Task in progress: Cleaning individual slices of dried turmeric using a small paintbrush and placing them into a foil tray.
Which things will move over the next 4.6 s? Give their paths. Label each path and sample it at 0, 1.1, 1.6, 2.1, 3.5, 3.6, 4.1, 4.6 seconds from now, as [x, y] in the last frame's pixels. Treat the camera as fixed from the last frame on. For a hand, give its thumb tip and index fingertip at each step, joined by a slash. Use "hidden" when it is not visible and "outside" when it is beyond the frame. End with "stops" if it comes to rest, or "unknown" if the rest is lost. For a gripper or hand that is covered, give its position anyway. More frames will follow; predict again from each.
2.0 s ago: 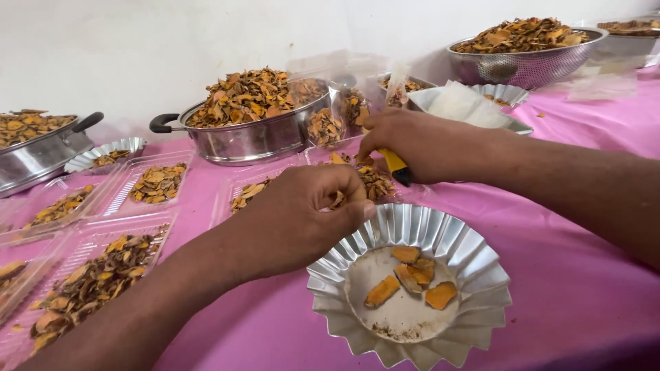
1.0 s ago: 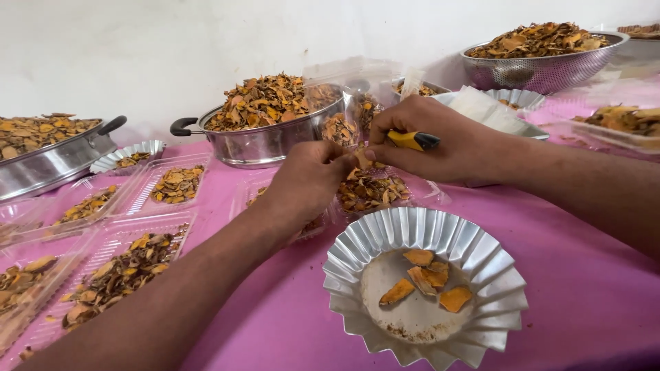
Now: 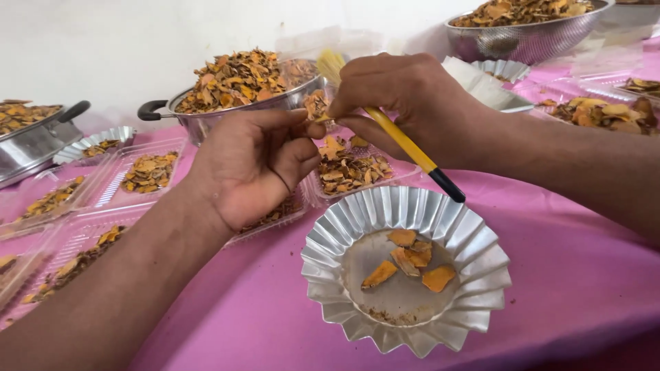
yellow-handled paintbrush: [388, 126] [418, 82] [418, 109] [405, 99] [423, 74] [411, 75] [336, 133] [343, 93]
rounded orange turmeric slice: [323, 120] [324, 136] [321, 132] [338, 125] [323, 131] [331, 150] [375, 255] [375, 255]
left hand: [311, 125]/[307, 121] [316, 140]/[301, 145] [311, 139]/[296, 143] [319, 126]/[320, 132] [314, 137]/[315, 146] [352, 164]/[346, 177] [355, 189]/[351, 201] [315, 130]/[313, 159]
right hand: [330, 121]/[342, 125] [359, 110]/[362, 113] [352, 112]/[364, 114] [329, 111]/[339, 112] [369, 98]/[357, 112] [375, 87]/[353, 106] [342, 144]/[332, 148] [339, 106]/[330, 106]

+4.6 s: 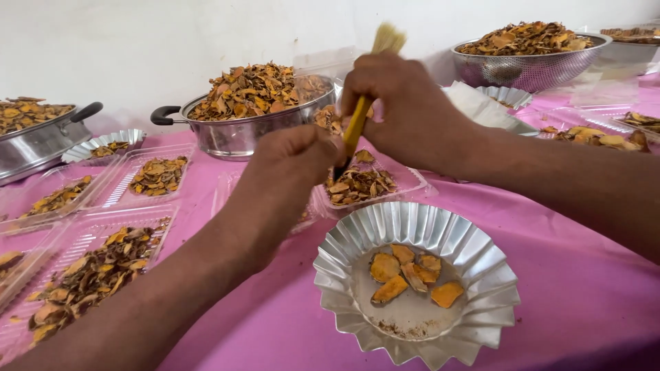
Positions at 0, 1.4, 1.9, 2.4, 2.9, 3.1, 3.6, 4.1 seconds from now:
yellow-handled paintbrush: [361, 109] [462, 123] [451, 155] [440, 142] [466, 105] [413, 145] [481, 82] [495, 80]
large lobed turmeric slice: hidden [346, 155] [345, 154] [337, 151] [344, 147] [358, 144] [351, 130] [345, 128]
left hand: [335, 143]/[332, 171] [347, 158]/[297, 171] [333, 158]/[316, 161] [325, 162]/[293, 167] [338, 149]/[331, 151] [337, 147]/[327, 139] [339, 132]/[325, 151] [329, 132]/[317, 144]
right hand: [356, 121]/[348, 121] [378, 122]/[388, 127] [384, 157]/[407, 164] [367, 149]/[377, 155] [388, 119]/[388, 126] [364, 149]/[351, 138] [392, 71]/[384, 61] [397, 88]/[394, 100]

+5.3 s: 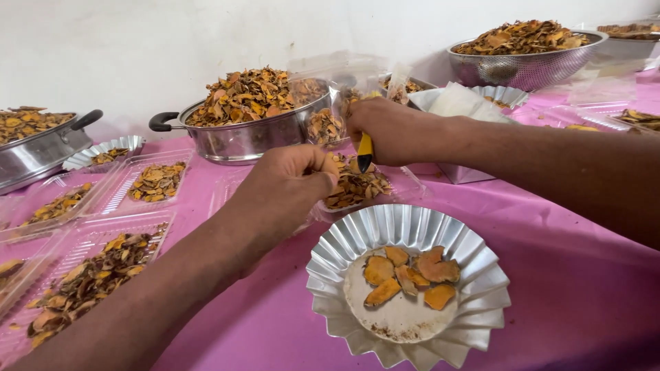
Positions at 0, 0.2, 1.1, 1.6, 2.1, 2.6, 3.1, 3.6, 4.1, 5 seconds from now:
yellow-handled paintbrush: [365, 144] [370, 148] [389, 164] [400, 157] [460, 96] [465, 84] [455, 100] [440, 114] [443, 109] [465, 125]
brownish turmeric slice: hidden hidden [329, 166] [333, 143] [334, 154] [333, 151] [328, 145] [351, 147] [353, 157] [326, 146]
left hand: [327, 181]/[332, 194] [323, 180]/[333, 191] [322, 167]/[304, 158] [321, 154]/[325, 146] [325, 155]/[319, 157] [325, 163]/[322, 146] [316, 154]/[304, 152] [340, 147]/[352, 159] [340, 156]/[336, 165] [315, 145]/[315, 144]
right hand: [375, 148]/[364, 150] [380, 155]/[363, 157] [339, 163]/[349, 165] [347, 165]/[355, 162] [392, 138]/[395, 137] [380, 132]/[376, 124] [380, 130]/[380, 138] [361, 159]/[362, 172] [376, 147]/[375, 172] [377, 144]/[375, 135]

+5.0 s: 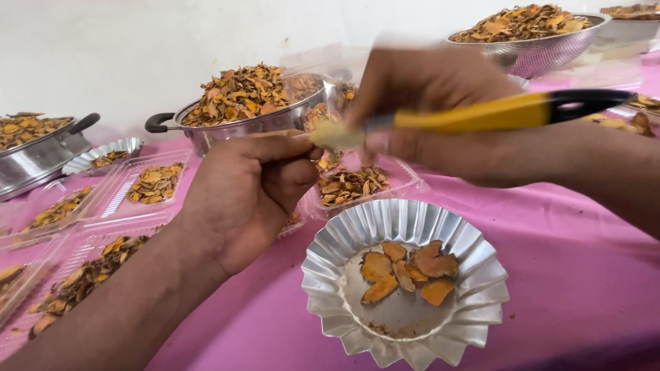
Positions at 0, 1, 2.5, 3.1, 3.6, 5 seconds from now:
yellow-handled paintbrush: [459, 117] [338, 162] [359, 109] [392, 139] [404, 138] [401, 132]
brownish turmeric slice: [320, 143] [401, 295] stops
small oval turmeric slice: hidden hidden [324, 132] [325, 143] [310, 138] [337, 152]
left hand: [307, 143]/[308, 142] [354, 214]/[357, 229] [309, 155]/[318, 157] [311, 137]/[303, 140] [304, 136]/[307, 145] [330, 148]/[316, 176]
right hand: [369, 141]/[366, 131] [344, 186]/[330, 194] [315, 119]/[330, 125] [342, 129]/[329, 129] [358, 137]/[358, 135] [336, 137]/[337, 152]

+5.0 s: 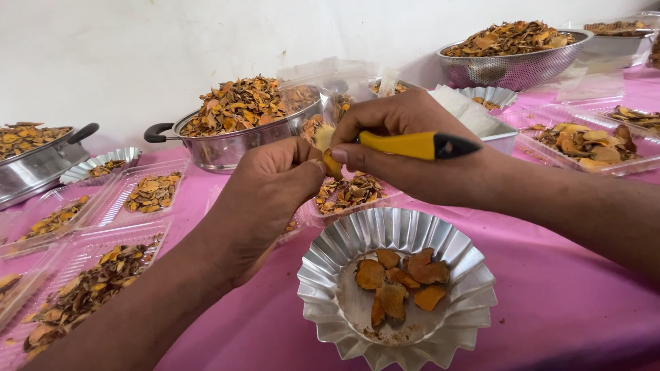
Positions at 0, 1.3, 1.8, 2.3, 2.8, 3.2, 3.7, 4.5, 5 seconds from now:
yellow-handled paintbrush: [392, 144] [430, 113] [395, 167] [392, 131] [431, 64] [453, 53] [440, 94] [427, 107] [422, 95]
small oval turmeric slice: [332, 163] [309, 151] [388, 258] stops
small brownish turmeric slice: hidden hidden hidden [354, 170] [329, 157] [324, 149] [322, 157] [323, 157] [329, 148]
left hand: [325, 159]/[312, 185] [307, 160]/[287, 173] [359, 218]/[349, 228] [340, 170]/[337, 178] [323, 165]/[305, 191] [318, 157]/[295, 182] [322, 157]/[295, 185] [320, 161]/[298, 188] [319, 160]/[315, 182]
right hand: [331, 148]/[332, 163] [369, 152]/[358, 153] [369, 186]/[367, 187] [359, 158]/[373, 170] [374, 86]/[370, 63] [369, 90]/[366, 86] [358, 134]/[357, 133] [363, 140]/[365, 146] [359, 111]/[347, 115]

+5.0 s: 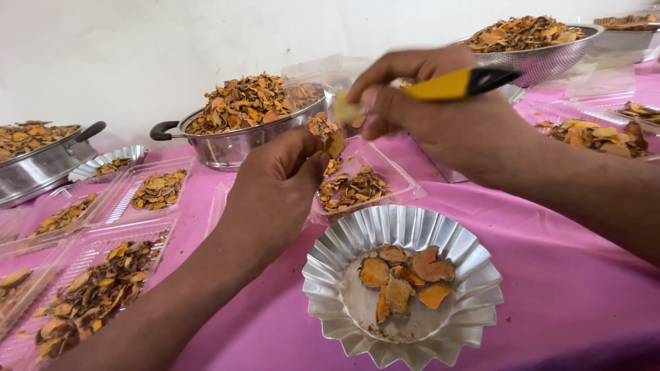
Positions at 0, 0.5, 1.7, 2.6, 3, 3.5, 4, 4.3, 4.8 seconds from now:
yellow-handled paintbrush: [428, 90] [402, 143] [424, 131] [415, 106] [355, 132] [337, 140] [389, 157] [401, 161] [418, 99]
small brownish turmeric slice: [334, 144] [327, 145] [322, 162] [371, 210] [366, 251] stops
narrow orange turmeric slice: hidden hidden hidden hidden hidden hidden [317, 148] [325, 164] [312, 175]
left hand: [324, 156]/[320, 178] [317, 158]/[319, 148] [321, 164]/[327, 162] [356, 203]/[367, 221] [321, 186]/[334, 189] [288, 167]/[306, 170] [312, 156]/[300, 164] [316, 172]/[312, 168] [303, 178]/[296, 168]
right hand: [364, 106]/[352, 110] [342, 146]/[339, 145] [353, 159]/[348, 155] [371, 116]/[361, 135] [356, 143]/[339, 149] [326, 151]/[323, 153] [323, 175]/[336, 178] [333, 187]/[340, 187] [364, 90]/[342, 114]

